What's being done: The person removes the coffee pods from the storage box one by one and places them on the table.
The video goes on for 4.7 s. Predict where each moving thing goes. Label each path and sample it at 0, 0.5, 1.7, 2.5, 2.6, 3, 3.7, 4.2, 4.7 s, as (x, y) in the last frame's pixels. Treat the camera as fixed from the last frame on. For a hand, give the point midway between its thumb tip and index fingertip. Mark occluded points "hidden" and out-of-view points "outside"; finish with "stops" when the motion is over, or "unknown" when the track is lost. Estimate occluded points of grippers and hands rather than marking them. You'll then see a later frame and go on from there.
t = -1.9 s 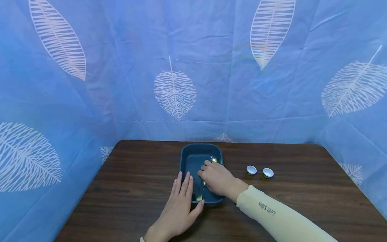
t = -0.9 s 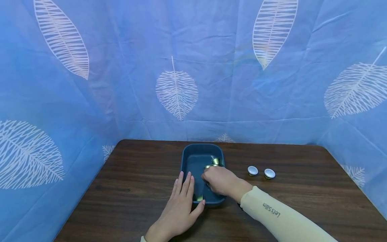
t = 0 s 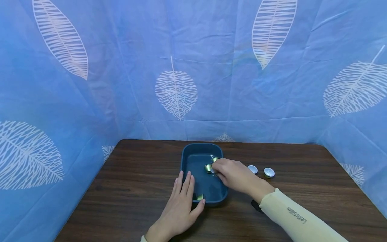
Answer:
green coffee pod with white lid: (214, 171) (227, 162) (247, 167) (251, 169) (250, 170) (251, 176) (252, 183) stops
right hand: (220, 175) (235, 169) (254, 173) (257, 173) (257, 174) (258, 180) (258, 186) stops

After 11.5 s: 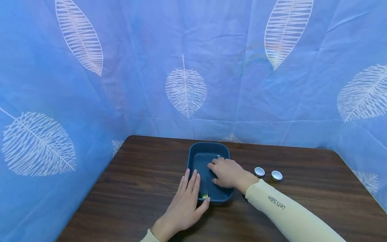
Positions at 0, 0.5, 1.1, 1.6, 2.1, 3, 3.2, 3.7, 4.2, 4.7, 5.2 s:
green coffee pod with white lid: hidden hidden hidden hidden hidden (216, 172) (216, 169) (223, 163) (245, 158) (261, 163) (267, 167)
right hand: (214, 174) (217, 174) (218, 176) (219, 177) (216, 177) (220, 176) (221, 173) (230, 166) (251, 162) (268, 167) (274, 171)

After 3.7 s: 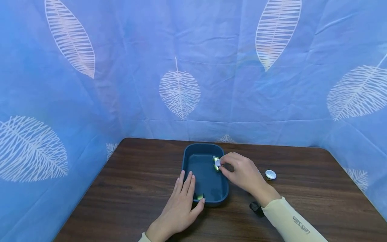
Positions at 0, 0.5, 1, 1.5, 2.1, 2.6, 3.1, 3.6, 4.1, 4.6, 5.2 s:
green coffee pod with white lid: (218, 164) (239, 158) (255, 163) (261, 167) (270, 172) (275, 175) (276, 177) (273, 182) (272, 188) stops
right hand: (224, 166) (244, 162) (262, 167) (267, 170) (277, 176) (281, 179) (284, 182) (281, 186) (279, 194) stops

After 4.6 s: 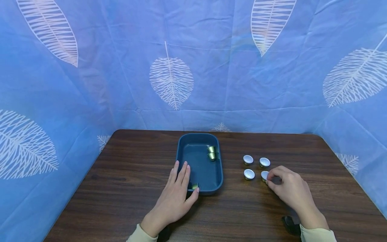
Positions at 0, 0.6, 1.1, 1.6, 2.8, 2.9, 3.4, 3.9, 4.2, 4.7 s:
right hand: (272, 182) (270, 182) (270, 181) (248, 161) (208, 162) (208, 163) (209, 162) (211, 162) (212, 160) (209, 156)

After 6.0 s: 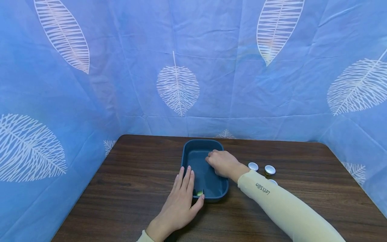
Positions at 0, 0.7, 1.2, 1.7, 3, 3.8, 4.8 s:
green coffee pod with white lid: hidden hidden hidden hidden (219, 147) (246, 142) (252, 153)
right hand: (214, 164) (213, 165) (211, 164) (211, 162) (225, 151) (248, 144) (259, 157)

